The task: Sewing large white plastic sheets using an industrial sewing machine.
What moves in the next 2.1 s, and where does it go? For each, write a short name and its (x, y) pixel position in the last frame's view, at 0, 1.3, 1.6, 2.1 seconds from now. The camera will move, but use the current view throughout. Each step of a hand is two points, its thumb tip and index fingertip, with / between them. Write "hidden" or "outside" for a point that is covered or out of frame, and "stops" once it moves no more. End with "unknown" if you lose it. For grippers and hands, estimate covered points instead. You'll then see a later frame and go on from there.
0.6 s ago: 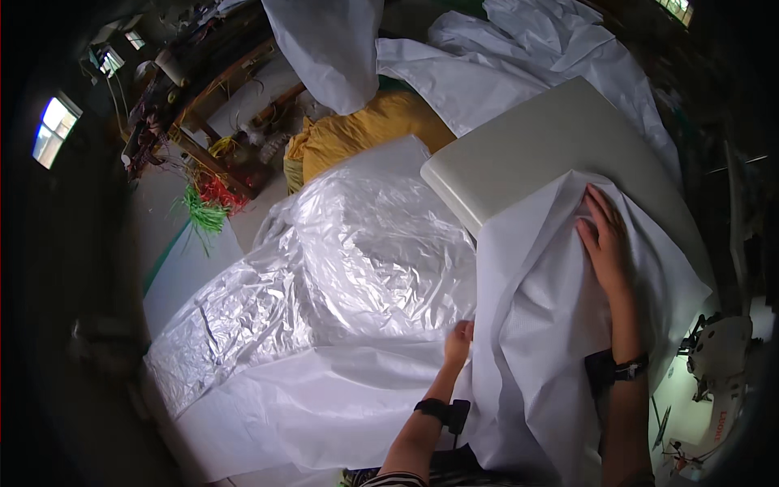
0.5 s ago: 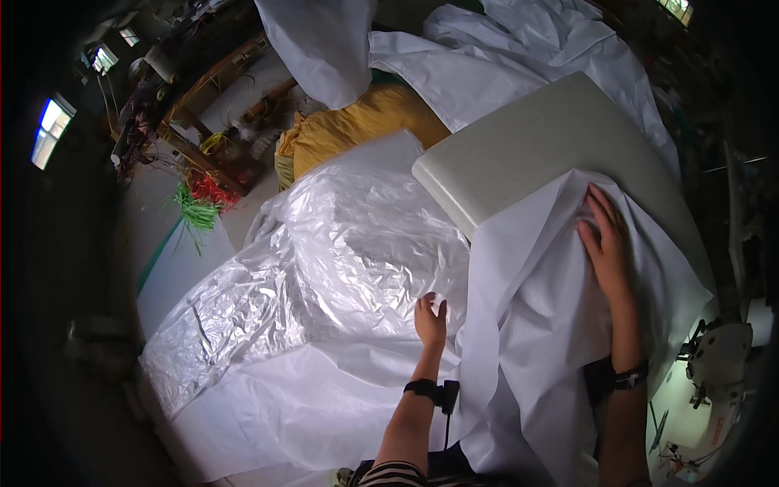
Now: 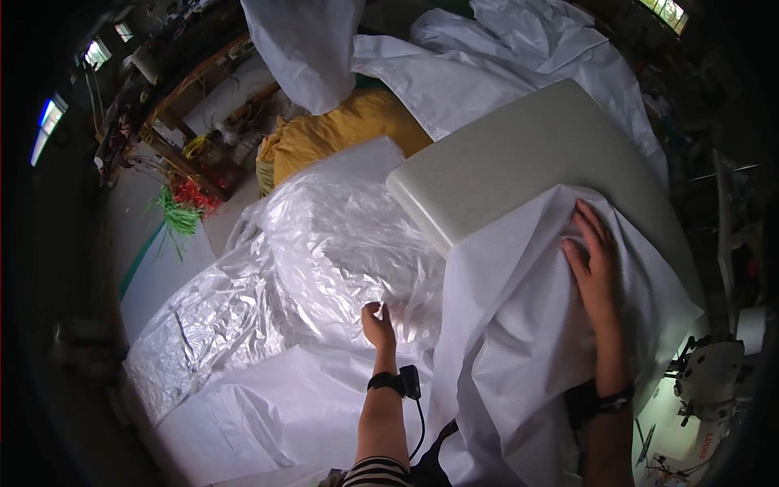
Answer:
translucent shiny plastic sheet: (335, 265) (263, 333) (183, 482) outside
left hand: (392, 308)/(384, 305) (95, 244)/(98, 244) unknown
right hand: (567, 244)/(578, 214) (592, 295)/(602, 243) (267, 440)/(250, 377) outside

